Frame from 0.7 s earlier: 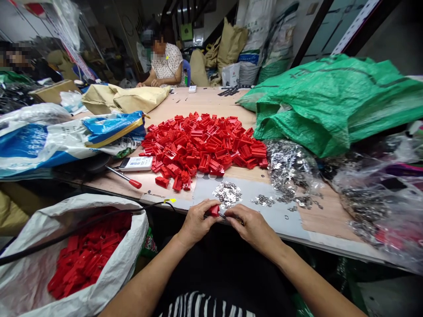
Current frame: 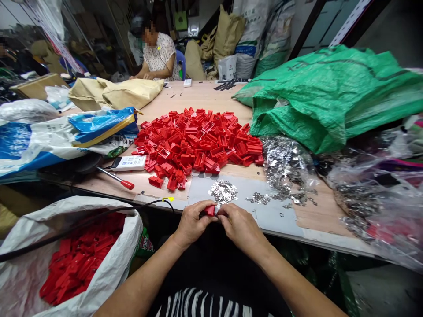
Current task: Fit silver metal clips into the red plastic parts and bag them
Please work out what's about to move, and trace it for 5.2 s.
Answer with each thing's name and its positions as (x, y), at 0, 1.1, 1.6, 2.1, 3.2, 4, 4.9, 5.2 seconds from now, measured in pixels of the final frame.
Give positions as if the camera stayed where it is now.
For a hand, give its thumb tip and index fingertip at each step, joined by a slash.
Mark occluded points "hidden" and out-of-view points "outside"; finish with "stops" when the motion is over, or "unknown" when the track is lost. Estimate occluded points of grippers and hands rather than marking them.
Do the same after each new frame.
red plastic part: (210, 210) (208, 220) (193, 204) (181, 194) stops
red plastic part: (172, 183) (172, 183) (172, 183) (172, 183) (201, 208) (216, 235) (213, 227) (215, 228)
small yellow-handled awl: hidden hidden hidden hidden (265, 214) (263, 201) (250, 226) (241, 228)
silver metal clip: hidden hidden hidden hidden hidden (248, 195) (233, 221) (228, 223)
left hand: (217, 217)/(218, 204) (203, 208)/(208, 211) (196, 198)/(195, 201) (184, 194)/(183, 190) (198, 208)/(197, 205) (219, 225)/(223, 217) (224, 233)/(212, 218) (224, 235)/(217, 217)
right hand: (224, 215)/(219, 217) (217, 223)/(208, 214) (221, 214)/(211, 211) (225, 213)/(217, 211) (252, 211)/(249, 210) (254, 198)/(253, 195) (237, 224)/(238, 224) (232, 226)/(231, 229)

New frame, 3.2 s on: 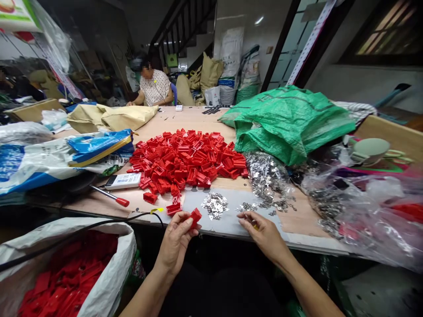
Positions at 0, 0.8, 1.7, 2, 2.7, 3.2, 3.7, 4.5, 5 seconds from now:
red plastic part: (194, 218) (209, 244) (206, 236) (208, 237) (208, 239) (207, 239) (208, 238) (212, 244) (209, 238)
small yellow-handled awl: (252, 221) (250, 210) (239, 232) (231, 235) (229, 236) (229, 237) (234, 234) (227, 233) (228, 236)
silver metal clip: hidden (237, 206) (224, 230) (220, 231) hidden hidden hidden hidden hidden
left hand: (192, 218)/(191, 216) (212, 234)/(215, 227) (216, 240)/(205, 228) (217, 243)/(210, 226) (216, 243)/(212, 229) (213, 242)/(209, 228) (215, 241)/(211, 228) (219, 246)/(218, 232) (218, 243)/(214, 227)
right hand: (240, 219)/(239, 219) (242, 208)/(242, 205) (227, 231)/(229, 232) (224, 233)/(223, 237) (218, 234)/(216, 239) (219, 234)/(218, 239) (221, 232)/(221, 236) (219, 237)/(221, 236) (218, 236)/(219, 236)

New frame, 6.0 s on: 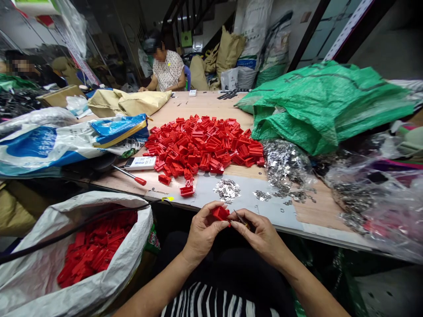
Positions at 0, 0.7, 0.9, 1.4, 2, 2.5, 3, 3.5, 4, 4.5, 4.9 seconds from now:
red plastic part: (221, 214) (223, 220) (223, 220) (224, 222) (225, 225) (227, 226) (230, 229) (229, 227) (225, 222) (226, 226) (224, 225)
small yellow-handled awl: (244, 223) (246, 223) (245, 224) (244, 224) (244, 225) (253, 220) (251, 225) (249, 225) (247, 227) (245, 227) (245, 224)
left hand: (228, 222)/(224, 204) (230, 227)/(227, 209) (229, 226)/(227, 209) (230, 228)/(229, 211) (230, 229)/(232, 213) (229, 221)/(232, 216) (230, 220)/(231, 222) (230, 220)/(230, 222) (233, 229)/(229, 212) (233, 232)/(233, 217) (231, 231)/(228, 214)
right hand: (232, 220)/(230, 223) (236, 220)/(235, 225) (235, 222)/(234, 227) (236, 224)/(236, 230) (240, 226)/(242, 231) (242, 220)/(244, 225) (242, 223)/(240, 226) (242, 223)/(241, 228) (240, 227)/(243, 233) (239, 227)/(240, 232) (235, 225)/(233, 228)

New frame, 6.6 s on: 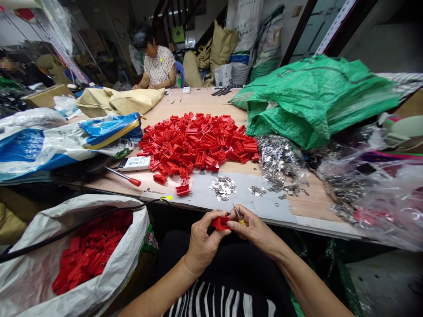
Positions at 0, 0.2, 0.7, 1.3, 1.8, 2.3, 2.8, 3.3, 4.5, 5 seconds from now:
red plastic part: (221, 224) (221, 223) (220, 224) (215, 215) (215, 215) (214, 210) (217, 211) (213, 206) (213, 202) (214, 202)
small yellow-handled awl: (240, 219) (241, 219) (237, 221) (249, 196) (240, 188) (247, 200) (239, 216) (238, 203) (231, 208) hidden
left hand: (229, 229)/(226, 214) (230, 229)/(226, 214) (228, 229)/(225, 215) (221, 220)/(214, 208) (220, 218)/(213, 208) (215, 209)/(211, 196) (217, 208)/(216, 196) (219, 211)/(214, 194) (219, 207)/(222, 194) (220, 207)/(222, 196)
right hand: (229, 219)/(234, 222) (229, 219)/(231, 220) (229, 220)/(227, 218) (235, 199)/(235, 199) (236, 192)/(237, 193) (237, 200)/(239, 206) (226, 215)/(227, 222) (236, 205)/(227, 199) (229, 207)/(222, 209) (226, 207)/(222, 209)

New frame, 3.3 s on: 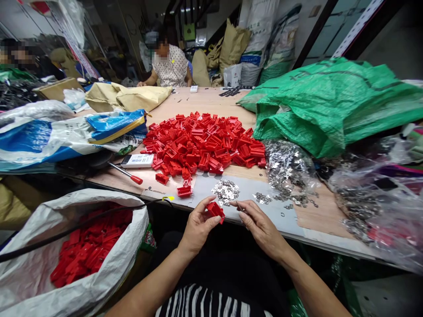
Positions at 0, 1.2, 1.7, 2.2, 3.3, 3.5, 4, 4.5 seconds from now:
red plastic part: (215, 211) (216, 205) (216, 205) (210, 207) (216, 216) (212, 211) (193, 194) (192, 193)
small yellow-handled awl: (242, 210) (234, 214) hidden hidden hidden hidden hidden hidden
left hand: (221, 217)/(217, 198) (221, 212)/(225, 199) (222, 212)/(225, 201) (207, 199)/(205, 205) (214, 208)/(214, 215) (218, 212)/(218, 211) (197, 197)/(201, 196) (196, 199)/(200, 198)
right hand: (240, 212)/(230, 204) (231, 213)/(224, 214) (228, 213)/(224, 214) (226, 216)/(219, 201) (226, 209)/(223, 219) (225, 209)/(216, 207) (231, 211)/(222, 211) (212, 194)/(208, 191)

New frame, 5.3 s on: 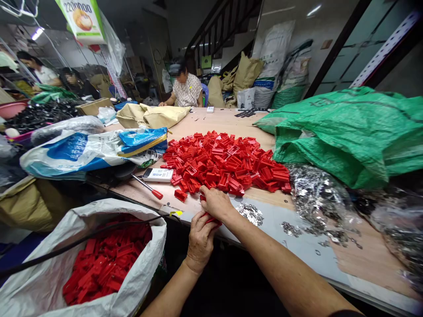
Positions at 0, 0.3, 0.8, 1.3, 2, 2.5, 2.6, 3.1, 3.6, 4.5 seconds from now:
red plastic part: (211, 221) (206, 221) (220, 215) stops
red plastic part: (203, 196) (207, 198) (228, 201) (245, 228) (244, 253) (227, 237) (227, 237) (236, 247) (247, 262) (248, 268)
small yellow-handled awl: hidden hidden hidden hidden (296, 235) (296, 233) (297, 233) (306, 239) (272, 253) (276, 258)
silver metal clip: hidden hidden hidden hidden hidden hidden hidden (286, 225) (252, 246) hidden
left hand: (215, 227)/(222, 222) (208, 231)/(212, 226) (215, 218)/(215, 207) (230, 232)/(229, 216) (242, 247)/(240, 234) (225, 233)/(224, 224) (224, 233)/(225, 224) (229, 237)/(235, 233) (243, 247)/(249, 244) (247, 253)/(251, 247)
right hand: (204, 200)/(202, 192) (209, 203)/(202, 194) (226, 207)/(223, 196) (252, 227)/(243, 224) (288, 233)/(290, 233) (286, 229)/(288, 233) (286, 230)/(287, 232) (291, 232)/(290, 230) (253, 248)/(252, 249) (261, 253)/(254, 257)

